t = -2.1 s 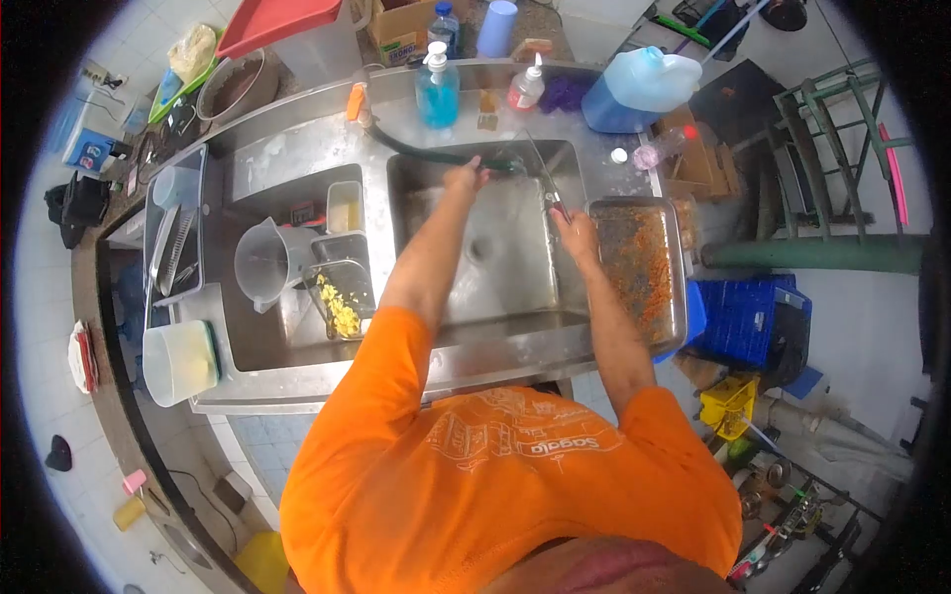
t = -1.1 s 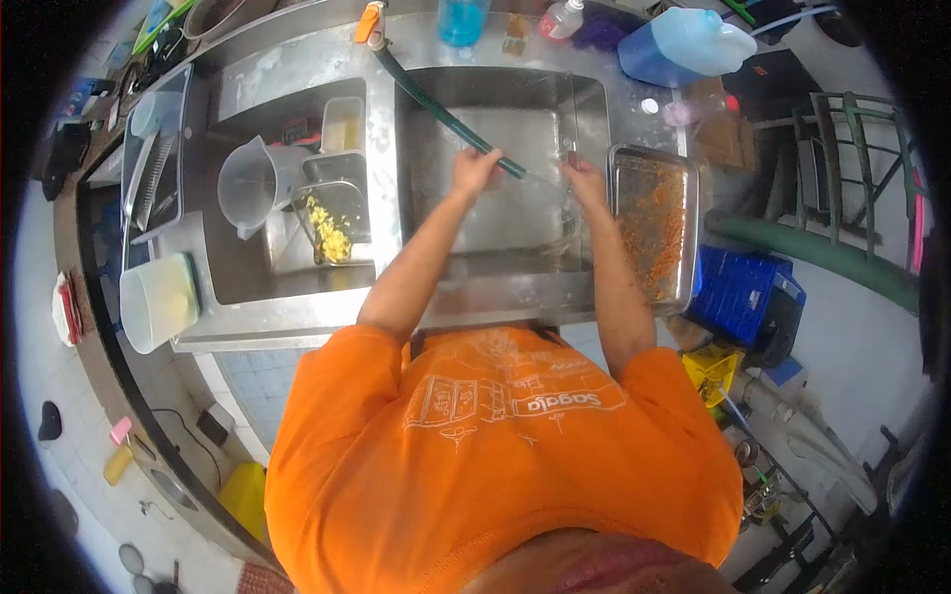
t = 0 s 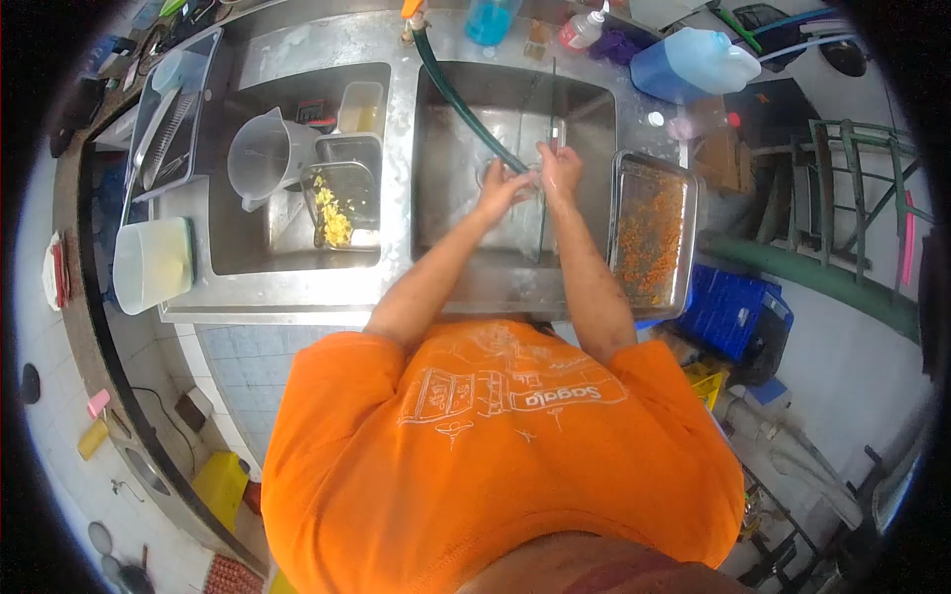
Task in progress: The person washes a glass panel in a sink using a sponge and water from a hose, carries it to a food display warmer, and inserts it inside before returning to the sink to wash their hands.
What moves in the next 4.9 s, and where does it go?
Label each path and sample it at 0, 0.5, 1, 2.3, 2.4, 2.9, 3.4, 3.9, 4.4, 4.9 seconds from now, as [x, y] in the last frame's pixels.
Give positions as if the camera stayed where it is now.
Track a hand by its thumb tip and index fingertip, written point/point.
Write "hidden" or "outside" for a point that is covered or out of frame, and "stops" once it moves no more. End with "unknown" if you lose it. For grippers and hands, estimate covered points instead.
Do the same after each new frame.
clear glass panel with handle: [539, 163] [554, 157] [538, 158] [504, 132] [505, 128] [503, 121] [455, 139] [432, 215] [596, 443] [512, 585]
green rubber hose: [461, 108] [441, 99] [441, 99] [441, 99] [441, 99] [441, 99] [441, 99] [441, 99] hidden hidden
left hand: [530, 174]/[519, 158] [534, 142]/[527, 140] [504, 160]/[506, 162] [524, 156]/[516, 143] [520, 160]/[514, 145] [499, 153]/[491, 131] [389, 179]/[375, 152] [313, 252]/[312, 240] [543, 397]/[554, 379] [539, 568]/[543, 562]
right hand: [541, 147]/[546, 158] [552, 151]/[553, 160] [534, 159]/[533, 154] [521, 172]/[509, 185] [512, 165]/[495, 178] [478, 155]/[459, 173] [533, 162]/[518, 173] [560, 208]/[560, 237] [613, 496]/[593, 496] outside/[459, 591]

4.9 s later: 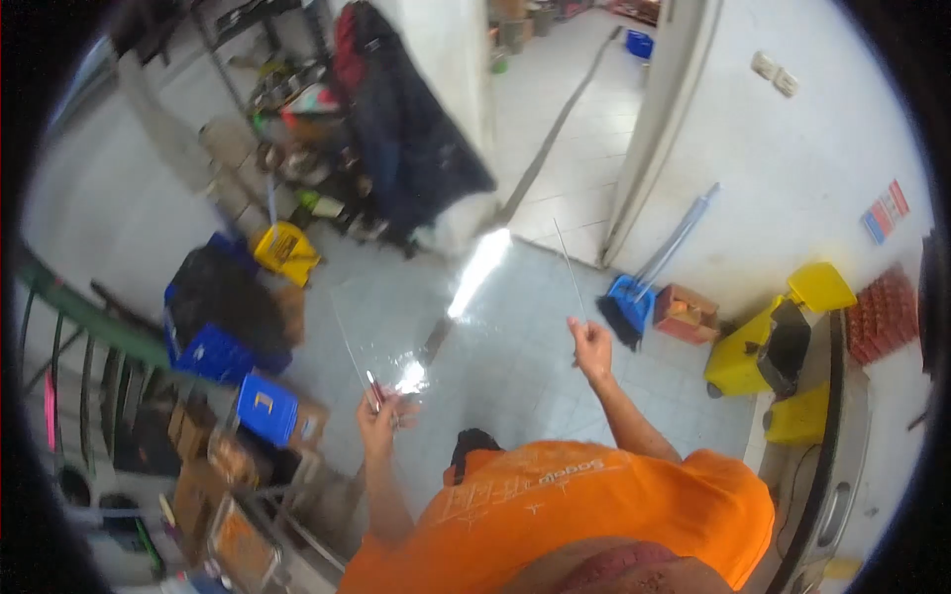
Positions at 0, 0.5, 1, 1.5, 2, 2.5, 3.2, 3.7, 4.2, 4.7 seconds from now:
clear glass panel with handle: [473, 342] [549, 149] [563, 67] [560, 29] [582, 18] [581, 7] outside outside stops
left hand: [394, 396]/[390, 391] [491, 149]/[488, 151] [527, 58]/[526, 59] [533, 29]/[530, 30] [561, 9]/[560, 10] [563, 4]/[561, 6] outside outside stops
right hand: [572, 320]/[580, 343] [616, 160]/[617, 178] [608, 78]/[609, 88] [589, 35]/[591, 41] [608, 28]/[608, 33] [600, 11]/[601, 14] [613, 4]/[613, 7] [615, 0]/[615, 2] stops

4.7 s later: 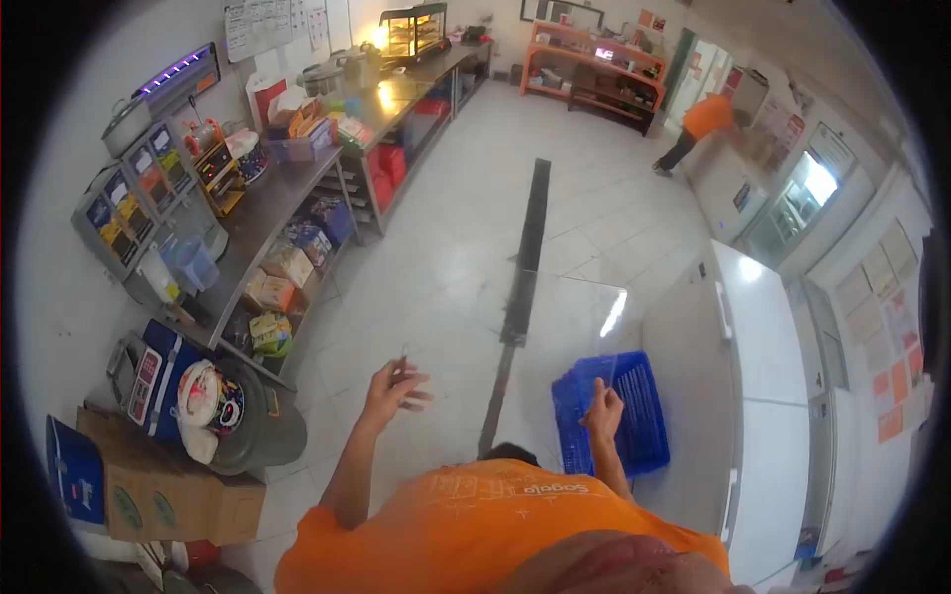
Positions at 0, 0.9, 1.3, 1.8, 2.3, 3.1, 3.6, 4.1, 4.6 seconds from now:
clear glass panel with handle: [505, 371] [485, 73] [494, 53] [479, 38] [479, 29] [440, 21] [430, 24] stops
left hand: [415, 377]/[412, 370] [447, 101]/[445, 102] [471, 67]/[470, 70] [461, 51]/[459, 54] [465, 39]/[463, 41] [430, 38]/[430, 39] [423, 43]/[422, 46] [419, 41]/[417, 43] [417, 36]/[417, 37]
right hand: [600, 381]/[597, 403] [529, 110]/[530, 119] [537, 85]/[536, 91] [511, 55]/[512, 60] [505, 44]/[506, 48] [449, 29]/[451, 33] [437, 29]/[438, 33] stops

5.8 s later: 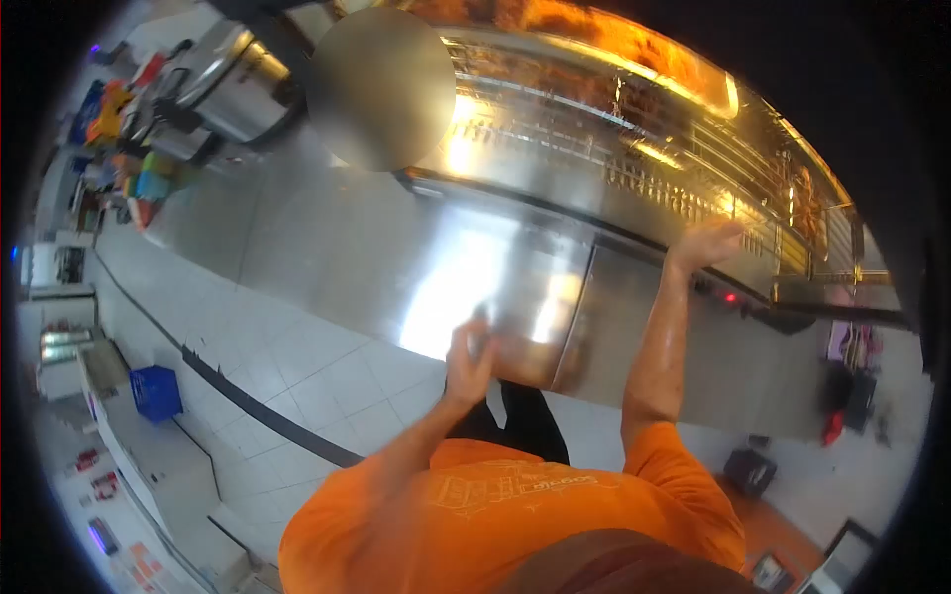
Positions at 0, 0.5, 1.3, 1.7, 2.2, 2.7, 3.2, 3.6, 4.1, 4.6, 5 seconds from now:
clear glass panel with handle: [594, 163] [515, 140] [384, 166] hidden hidden hidden hidden hidden hidden hidden hidden
clear glass panel with handle: [215, 215] [215, 215] [215, 215] [247, 217] [203, 250] [137, 288] [108, 301] [96, 316] [85, 288] [76, 302] [72, 281]
left hand: [492, 340]/[480, 322] [377, 440]/[380, 440] [218, 332]/[234, 332] [213, 274]/[223, 280] [165, 298]/[174, 308] [105, 325]/[106, 337] [90, 331]/[92, 342] [80, 339]/[81, 347] [71, 311]/[72, 318] [66, 316]/[66, 322] [62, 297]/[62, 303]
right hand: [739, 223]/[713, 225] [687, 211]/[679, 210] [230, 224]/[245, 206] [222, 167]/[238, 151] [183, 195]/[200, 193] [114, 246]/[124, 244] [85, 270]/[92, 265] [79, 290]/[83, 286] [71, 267]/[75, 265] [65, 283]/[68, 280] [62, 266]/[65, 265]

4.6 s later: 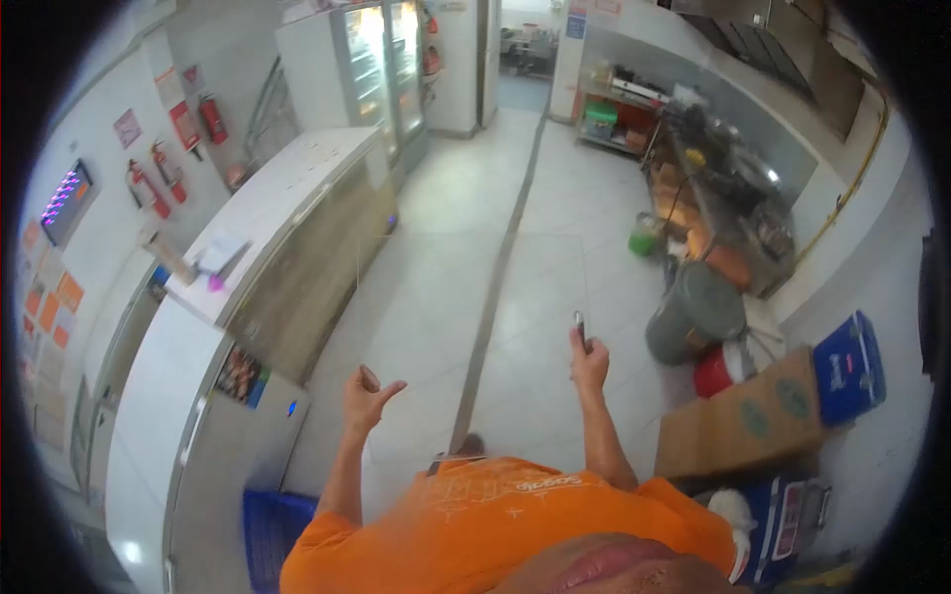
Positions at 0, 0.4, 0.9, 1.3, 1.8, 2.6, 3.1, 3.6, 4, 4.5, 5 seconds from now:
clear glass panel with handle: [473, 339] [535, 150] [506, 77] [531, 58] [526, 43] [534, 34] [528, 27] [530, 26] [530, 25] [541, 28] [542, 35]
left hand: [403, 382]/[372, 389] [494, 177]/[474, 177] [478, 105]/[466, 105] [513, 70]/[505, 70] [510, 56]/[505, 56] [523, 42]/[518, 43] [519, 34]/[516, 35] [521, 32]/[518, 32] [518, 29]/[517, 31] [533, 36]/[533, 39] [535, 45]/[533, 48]
right hand: [575, 326]/[580, 352] [606, 186]/[609, 205] [544, 95]/[548, 104] [568, 76]/[569, 82] [550, 55]/[553, 59] [552, 40]/[554, 43] [543, 32]/[545, 34] [543, 32]/[543, 33] [538, 27]/[539, 27] [548, 26]/[548, 27] [548, 33]/[550, 34]

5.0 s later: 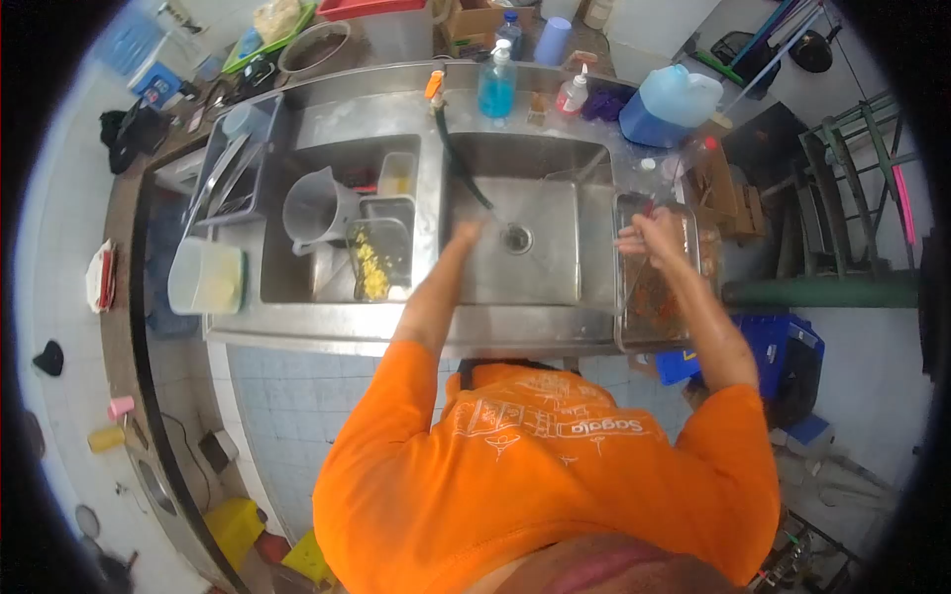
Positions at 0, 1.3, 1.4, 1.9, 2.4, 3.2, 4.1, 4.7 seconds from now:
clear glass panel with handle: [572, 238] [559, 219] [559, 220] [548, 213] [559, 219] [542, 206] [549, 208] [533, 197]
green rubber hose: [458, 163] [479, 164] [484, 155] [484, 148] [486, 152] [474, 147] [491, 132] [500, 109]
left hand: [490, 218]/[475, 213] [511, 198]/[506, 200] [521, 185]/[518, 189] [534, 177]/[528, 178] [532, 173]/[527, 178] [530, 172]/[529, 182] [544, 151]/[542, 156] [546, 120]/[547, 129]
right hand: [634, 218]/[641, 215] [566, 205]/[591, 203] [565, 205]/[587, 203] [556, 193]/[573, 195] [562, 201]/[575, 204] [551, 194]/[583, 176] [567, 207]/[565, 192] [534, 206]/[547, 194]

